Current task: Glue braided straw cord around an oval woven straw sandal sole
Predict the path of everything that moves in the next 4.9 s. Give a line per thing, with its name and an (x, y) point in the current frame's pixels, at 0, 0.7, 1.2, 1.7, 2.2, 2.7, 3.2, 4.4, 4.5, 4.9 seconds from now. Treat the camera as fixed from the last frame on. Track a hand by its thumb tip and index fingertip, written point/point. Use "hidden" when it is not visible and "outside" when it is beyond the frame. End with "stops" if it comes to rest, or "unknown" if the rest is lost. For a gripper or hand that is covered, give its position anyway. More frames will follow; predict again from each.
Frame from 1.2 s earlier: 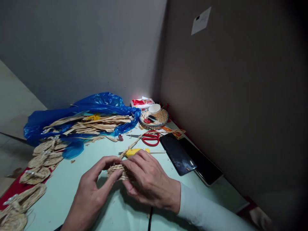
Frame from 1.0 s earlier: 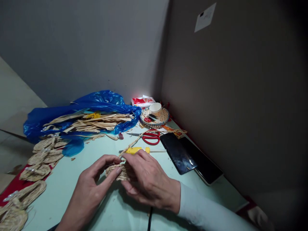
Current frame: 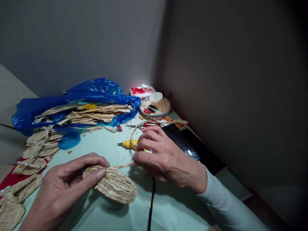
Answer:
oval woven straw sole: (111, 184) (101, 180) (100, 185) (107, 188) (106, 187) (111, 183) (114, 177) (125, 167) (126, 167) (124, 164)
braided straw cord: (140, 125) (183, 123) (197, 167) (193, 166) (191, 164) (192, 167) (195, 167) (212, 168) (210, 167) (214, 167)
left hand: (106, 168)/(102, 166) (87, 167)/(87, 165) (89, 167)/(89, 169) (95, 172)/(94, 170) (94, 172)/(93, 170) (103, 169)/(101, 169) (108, 166)/(105, 165) (121, 170)/(126, 159) (121, 170)/(126, 160) (123, 167)/(122, 148)
right hand: (137, 159)/(135, 163) (147, 146)/(139, 140) (129, 162)/(123, 167) (127, 168)/(123, 172) (132, 170)/(124, 173) (130, 171)/(119, 168) (130, 164)/(120, 168) (128, 179)/(125, 160) (128, 179)/(125, 161) (130, 177)/(125, 157)

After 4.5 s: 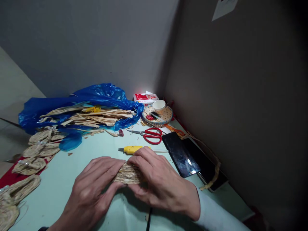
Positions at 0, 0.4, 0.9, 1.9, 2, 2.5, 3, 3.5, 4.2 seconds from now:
oval woven straw sole: (127, 174) (125, 171) (113, 181) (80, 176) (81, 174) (114, 186) (100, 173) (88, 161) (81, 167)
braided straw cord: (212, 182) (217, 182) (145, 160) (92, 130) (67, 113) (96, 124) (87, 120) (79, 116) (75, 135)
left hand: (121, 177)/(127, 167) (124, 174)/(124, 154) (111, 167)/(115, 166) (74, 162)/(87, 156) (73, 160)/(84, 154) (109, 173)/(108, 167) unknown
right hand: (129, 187)/(126, 168) (131, 185)/(127, 164) (153, 165)/(146, 161) (97, 110)/(85, 112) (103, 120)/(99, 124) (102, 167)/(111, 162) (134, 137)/(137, 142) (146, 155)/(150, 161) (146, 155)/(151, 164)

